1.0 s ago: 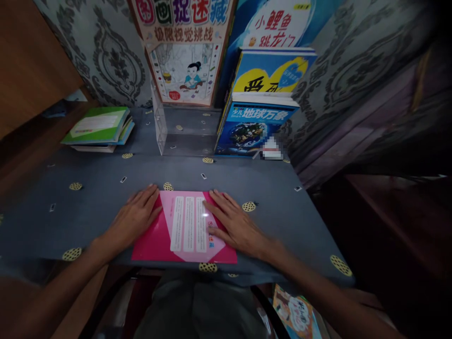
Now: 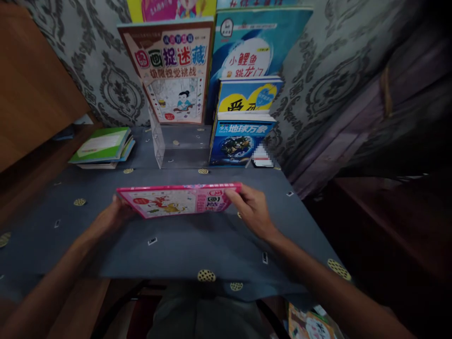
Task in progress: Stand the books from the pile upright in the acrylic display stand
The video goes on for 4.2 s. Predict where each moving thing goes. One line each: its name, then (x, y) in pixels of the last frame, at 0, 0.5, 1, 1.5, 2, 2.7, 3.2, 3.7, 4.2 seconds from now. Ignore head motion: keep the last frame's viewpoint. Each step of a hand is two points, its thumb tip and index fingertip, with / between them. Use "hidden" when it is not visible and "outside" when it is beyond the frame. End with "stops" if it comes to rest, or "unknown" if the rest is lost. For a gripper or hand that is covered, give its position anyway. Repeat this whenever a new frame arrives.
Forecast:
pink picture book with fox and tiger cover: (180, 200) (186, 196) (188, 199) (185, 200) (188, 206) (198, 214) (197, 213) stops
left hand: (129, 191)/(150, 197) (162, 199)/(160, 189) (161, 195)/(162, 191) (178, 190)/(182, 182) (176, 192)/(174, 191) (185, 189)/(186, 185) (184, 189)/(187, 185) (184, 189)/(187, 185) (179, 194)/(179, 181)
right hand: (224, 190)/(216, 196) (211, 185)/(214, 174) (216, 187)/(216, 183) (195, 200)/(197, 184) (224, 209)/(219, 203) (202, 191)/(197, 188) (205, 195)/(202, 184) (204, 256)/(199, 225) (206, 236)/(204, 212)

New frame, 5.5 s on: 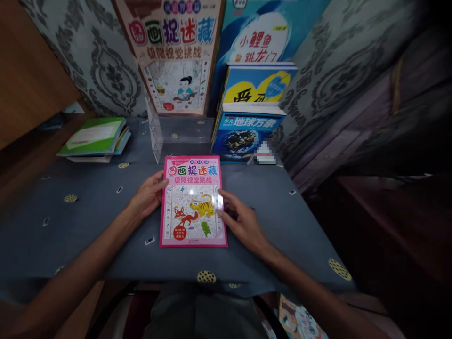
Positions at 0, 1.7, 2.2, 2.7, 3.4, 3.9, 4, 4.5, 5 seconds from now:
pink picture book with fox and tiger cover: (194, 201) (195, 168) (195, 165) (196, 168) (193, 168) (190, 170) (188, 166) (164, 64) outside
right hand: (218, 211)/(216, 191) (217, 184)/(209, 180) (214, 182)/(208, 186) (214, 181)/(209, 188) (214, 181)/(209, 188) (216, 179)/(208, 182) (215, 176)/(207, 179) (212, 87)/(210, 104) (210, 18)/(209, 37)

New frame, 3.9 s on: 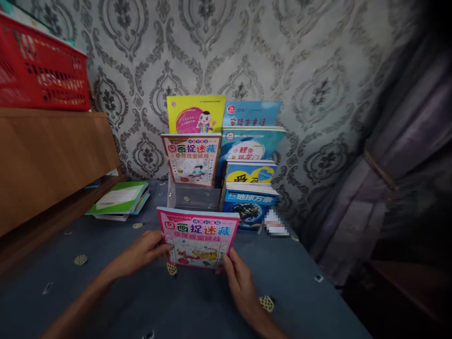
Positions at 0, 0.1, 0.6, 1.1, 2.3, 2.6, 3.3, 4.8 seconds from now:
pink picture book with fox and tiger cover: (198, 240) (197, 236) (187, 169) (186, 138) (191, 149) (191, 155) stops
right hand: (223, 254)/(215, 255) (222, 250)/(215, 251) (216, 183)/(215, 191) (214, 148)/(214, 154) (217, 157)/(212, 147) (218, 158)/(215, 135) (213, 166)/(212, 147) (201, 172)/(199, 159)

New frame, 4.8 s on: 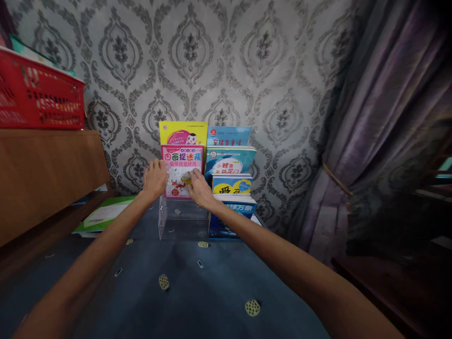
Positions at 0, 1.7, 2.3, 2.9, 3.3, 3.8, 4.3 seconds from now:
left hand: (167, 173)/(165, 165) (167, 139)/(164, 133) (169, 145)/(172, 137) (168, 143)/(171, 137) (167, 143)/(170, 136) (150, 131)/(163, 136) unknown
right hand: (190, 185)/(188, 173) (190, 194)/(186, 182) stops

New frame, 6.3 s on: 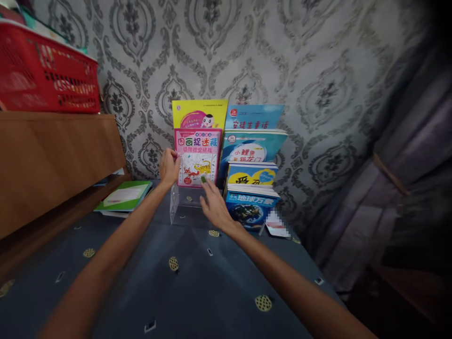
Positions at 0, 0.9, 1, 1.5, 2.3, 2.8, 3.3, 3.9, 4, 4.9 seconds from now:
left hand: (179, 159)/(177, 156) (181, 161)/(178, 156) (181, 161)/(177, 156) (180, 163)/(174, 157) (179, 160)/(175, 154) (179, 152)/(176, 151) (179, 153)/(177, 146) (179, 157)/(176, 149) (178, 157)/(176, 149) (177, 150)/(177, 145)
right hand: (202, 197)/(198, 182) (201, 236)/(197, 219) (202, 239)/(197, 222) (207, 244)/(202, 229) (209, 215)/(204, 200) (204, 177)/(200, 161) (204, 154)/(196, 138) (210, 156)/(202, 141) (211, 156)/(201, 141) (210, 140)/(207, 134)

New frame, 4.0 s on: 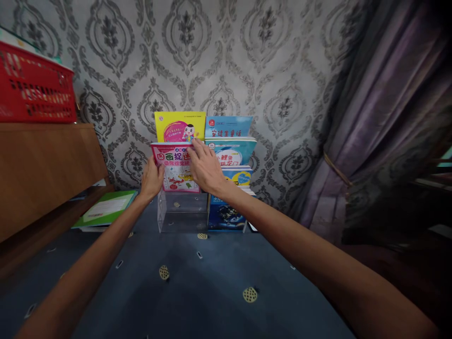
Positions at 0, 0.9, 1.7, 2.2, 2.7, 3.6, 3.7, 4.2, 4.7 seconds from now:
left hand: (162, 165)/(160, 157) (161, 159)/(160, 153) (162, 160)/(157, 150) (163, 158)/(159, 145) (164, 159)/(160, 146) (167, 157)/(166, 138) (168, 157)/(166, 138) (168, 156)/(164, 137) (198, 157)/(200, 154)
right hand: (192, 163)/(183, 149) (191, 148)/(188, 143) (191, 148)/(189, 142) (192, 148)/(190, 142) (195, 148)/(191, 142) (206, 143)/(202, 131) (211, 142)/(209, 129) (210, 147)/(209, 138) (231, 141)/(240, 129)

